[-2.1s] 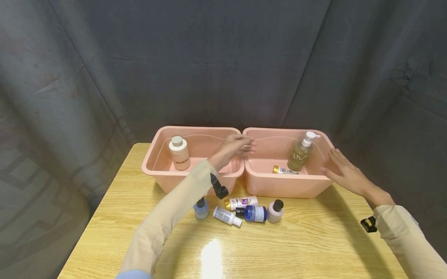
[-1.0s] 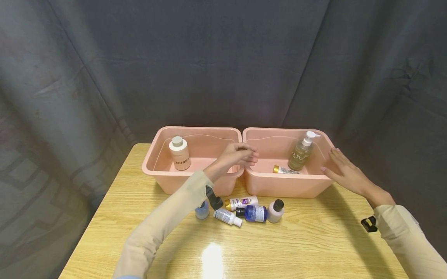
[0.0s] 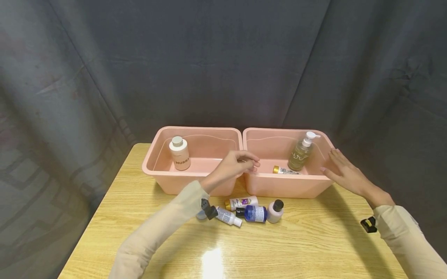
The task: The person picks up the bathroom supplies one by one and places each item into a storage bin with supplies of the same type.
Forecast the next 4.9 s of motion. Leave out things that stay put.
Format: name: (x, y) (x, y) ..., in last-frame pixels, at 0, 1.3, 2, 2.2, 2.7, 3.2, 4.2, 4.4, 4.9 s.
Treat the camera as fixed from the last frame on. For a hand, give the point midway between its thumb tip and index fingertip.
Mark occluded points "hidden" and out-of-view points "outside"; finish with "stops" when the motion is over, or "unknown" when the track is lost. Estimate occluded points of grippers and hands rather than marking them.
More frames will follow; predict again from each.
left hand: (260, 164) (261, 188) (257, 199) (256, 203) (256, 208) (257, 213) (256, 217) stops

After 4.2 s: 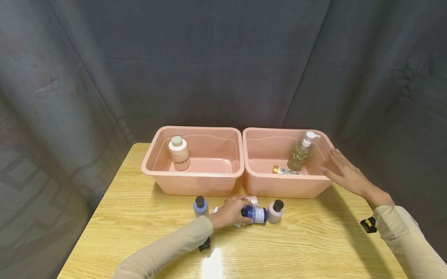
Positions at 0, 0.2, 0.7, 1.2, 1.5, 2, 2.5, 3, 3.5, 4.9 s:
dark blue bottle with black cap: (254, 214) (253, 215) (253, 216) (254, 216) (254, 214) (253, 208) (253, 205) (253, 201) (254, 195) (264, 186)
left hand: (256, 217) (256, 218) (256, 220) (257, 220) (258, 217) (257, 210) (258, 207) (258, 203) (259, 197) (269, 186)

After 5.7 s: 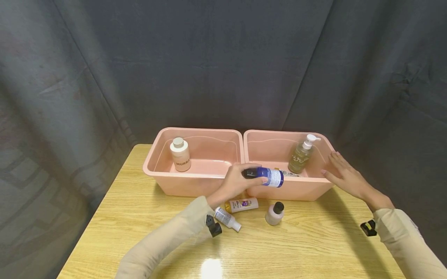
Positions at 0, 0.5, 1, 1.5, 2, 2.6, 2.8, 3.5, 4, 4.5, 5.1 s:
dark blue bottle with black cap: (264, 176) (263, 171) (262, 164) (262, 160) (261, 156) (262, 152) (262, 150) (263, 145) (264, 144) (262, 143) (260, 140)
left hand: (269, 175) (266, 169) (264, 160) (264, 156) (262, 152) (262, 146) (262, 145) (263, 140) (262, 138) (259, 137) (257, 134)

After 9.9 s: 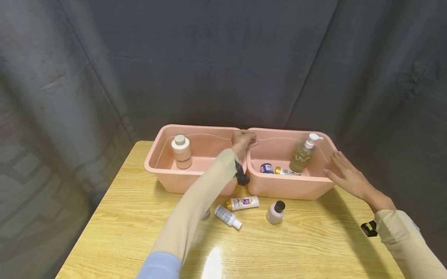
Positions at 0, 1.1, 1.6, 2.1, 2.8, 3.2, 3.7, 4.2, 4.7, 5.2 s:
left hand: (258, 135) (260, 133) (261, 136) (264, 139) (265, 142) (266, 144) (264, 148) (262, 154) (262, 161) (258, 166)

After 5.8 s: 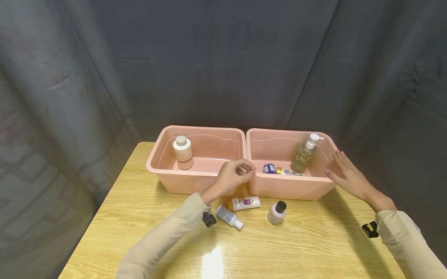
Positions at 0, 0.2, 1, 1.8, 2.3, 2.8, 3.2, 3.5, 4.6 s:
left hand: (258, 173) (257, 177) (260, 193) (257, 198) (254, 202) (247, 204) (242, 205) stops

